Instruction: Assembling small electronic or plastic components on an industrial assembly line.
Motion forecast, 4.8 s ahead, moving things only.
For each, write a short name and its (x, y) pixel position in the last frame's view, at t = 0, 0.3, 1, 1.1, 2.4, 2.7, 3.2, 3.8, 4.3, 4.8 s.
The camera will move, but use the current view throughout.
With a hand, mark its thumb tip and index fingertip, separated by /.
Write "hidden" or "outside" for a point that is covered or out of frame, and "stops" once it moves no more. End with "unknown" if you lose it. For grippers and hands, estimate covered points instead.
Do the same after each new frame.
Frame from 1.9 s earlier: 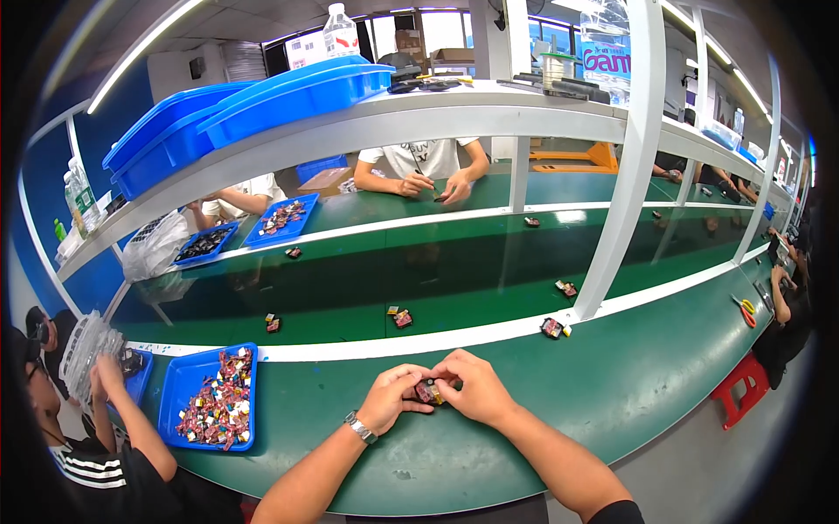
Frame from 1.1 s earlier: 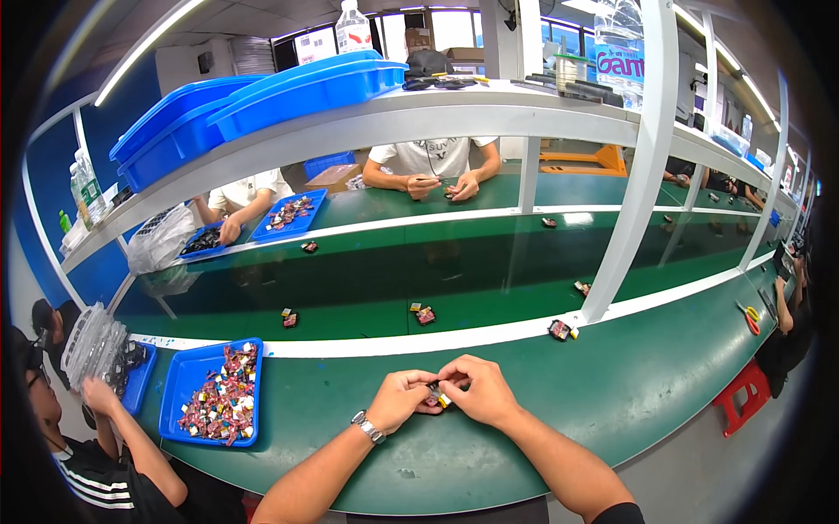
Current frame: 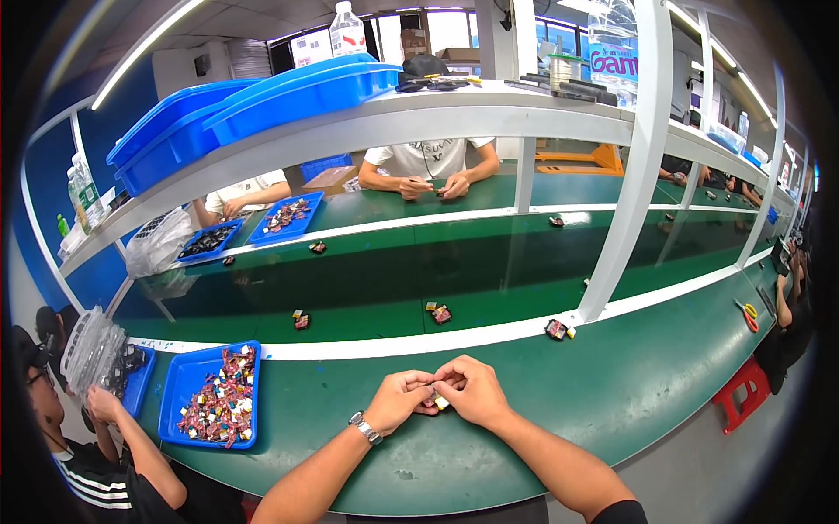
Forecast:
black casing with red circuit board and battery: (435, 397) (433, 403) (435, 391) (435, 381) (431, 375) (431, 376) (427, 389) (428, 384) (518, 296) (518, 296)
black casing with red circuit board and battery: (440, 314) (440, 314) (440, 314) (440, 314) (440, 314) (440, 314) (440, 314) (440, 314) (502, 302) (533, 296)
left hand: (432, 388)/(439, 380) (435, 390)/(438, 384) (427, 383)/(435, 375) (421, 380)/(431, 367) (422, 374)/(432, 359) (424, 374)/(430, 363) (425, 373)/(431, 369) (425, 374)/(428, 363) (419, 373)/(422, 366) (413, 372)/(418, 370)
right hand: (438, 384)/(438, 378) (437, 386)/(437, 380) (443, 378)/(441, 372) (450, 371)/(448, 365) (443, 371)/(445, 366) (442, 374)/(443, 368) (439, 378)/(435, 367) (439, 369)/(441, 363) (482, 301)/(496, 288) (506, 307)/(519, 298)

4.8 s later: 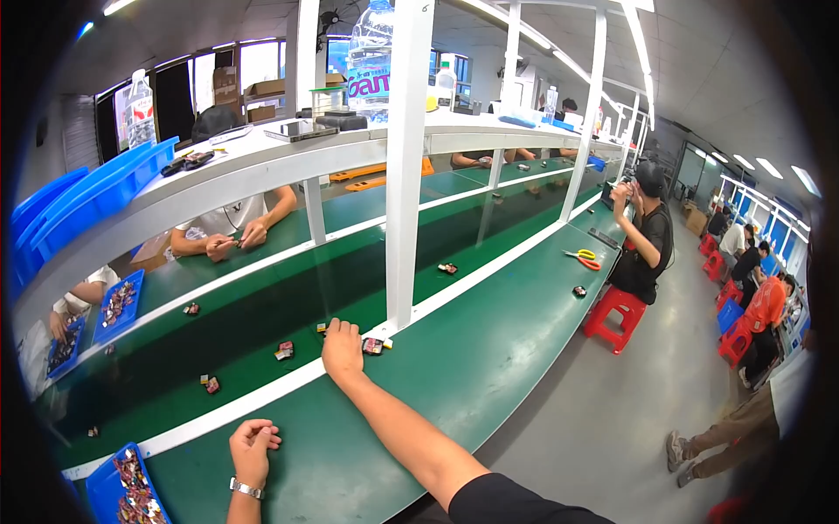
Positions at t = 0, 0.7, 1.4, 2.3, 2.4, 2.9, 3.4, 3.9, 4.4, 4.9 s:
black casing with red circuit board and battery: (324, 330) (321, 419) (222, 438) (266, 395) (265, 396) (217, 420) (202, 416) (181, 418) (167, 423) (170, 417)
black casing with circuit board fitted inside: (579, 291) (579, 291) (579, 291) (536, 300) (498, 318) (391, 372) stops
left hand: (264, 428)/(268, 425) (255, 448)/(257, 442) (251, 418)/(268, 417) (231, 433)/(248, 434) (234, 429)/(252, 429) (240, 419)/(255, 415) (247, 425)/(262, 421) (251, 427)/(255, 410) (260, 431)/(262, 416) (270, 439)/(267, 417)
right hand: (325, 339)/(334, 327) (317, 411)/(313, 384) (291, 413)/(270, 388) (538, 308)/(538, 296) (502, 329)/(500, 318) (392, 374)/(387, 365) (377, 349)/(385, 326) (294, 405)/(284, 388) (281, 433)/(271, 425) (277, 436)/(275, 432)

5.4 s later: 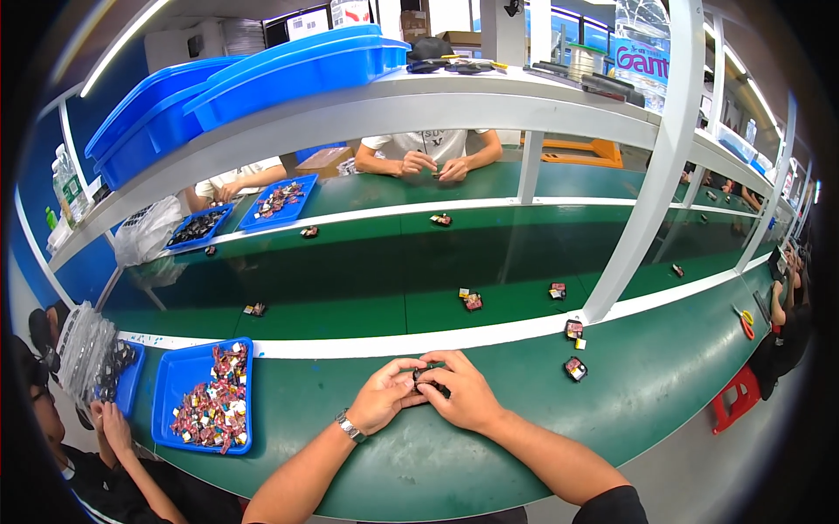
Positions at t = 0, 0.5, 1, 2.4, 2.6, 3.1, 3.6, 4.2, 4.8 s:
black casing with red circuit board and battery: (425, 377) (423, 377) (420, 376) (423, 370) (418, 376) (416, 373) (421, 378) (441, 375) (449, 321)
black casing with red circuit board and battery: (472, 301) (472, 301) (472, 301) (472, 301) (472, 301) (472, 301) (472, 301) (472, 301) (532, 296)
left hand: (413, 378)/(422, 365) (410, 378)/(419, 364) (410, 380)/(417, 367) (406, 376)/(413, 360) (409, 377)/(417, 361) (410, 378)/(419, 361) (413, 377)/(420, 363) (412, 362)/(414, 354) (404, 330)/(402, 319)
right hand: (426, 388)/(423, 381) (425, 386)/(420, 378) (423, 392)/(415, 379) (422, 388)/(416, 375) (428, 381)/(425, 372) (426, 384)/(422, 373) (427, 381)/(426, 376) (451, 348)/(458, 324) (521, 306)/(534, 282)

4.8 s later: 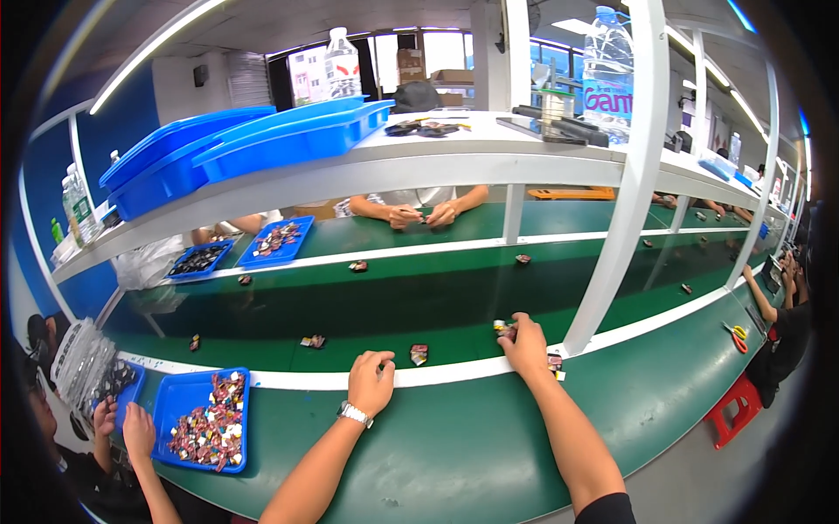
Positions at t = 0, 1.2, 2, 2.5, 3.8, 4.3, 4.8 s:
black casing with red circuit board and battery: (506, 331) (389, 408) (389, 415) (391, 415) (396, 409) (391, 409) (398, 406)
left hand: (390, 365)/(388, 355) (391, 406)/(403, 394) (392, 409)/(403, 397) (397, 415)/(406, 399) (391, 413)/(405, 400) (387, 412)/(400, 399) (380, 413)/(390, 398)
right hand: (502, 342)/(515, 318) (411, 416)/(403, 407) (411, 418)/(402, 410) (410, 423)/(407, 415) (404, 424)/(399, 413) (401, 425)/(393, 412) (395, 421)/(390, 409)

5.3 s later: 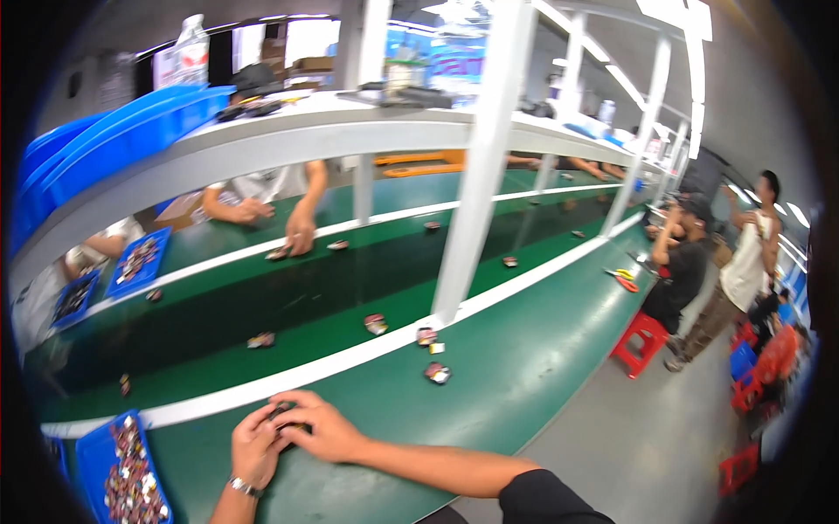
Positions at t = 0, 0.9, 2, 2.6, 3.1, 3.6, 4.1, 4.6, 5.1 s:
black casing with red circuit board and battery: (282, 413) (236, 428) (251, 348) (234, 359) stops
black casing with red circuit board and battery: (262, 341) (262, 341) (262, 341) (310, 326) (260, 448) (250, 424) (253, 426) (256, 432) (261, 427)
left hand: (274, 421)/(278, 404) (291, 417)/(296, 402) (250, 342)/(250, 339) (267, 403)/(268, 395) (289, 411)/(312, 414) (288, 417)/(293, 400) (300, 428)/(299, 405) stops
right hand: (291, 431)/(277, 418) (303, 420)/(297, 412) (331, 367)/(331, 355) (316, 338)/(321, 308) (319, 439)/(290, 392) (312, 423)/(299, 411) (308, 424)/(304, 417) stops

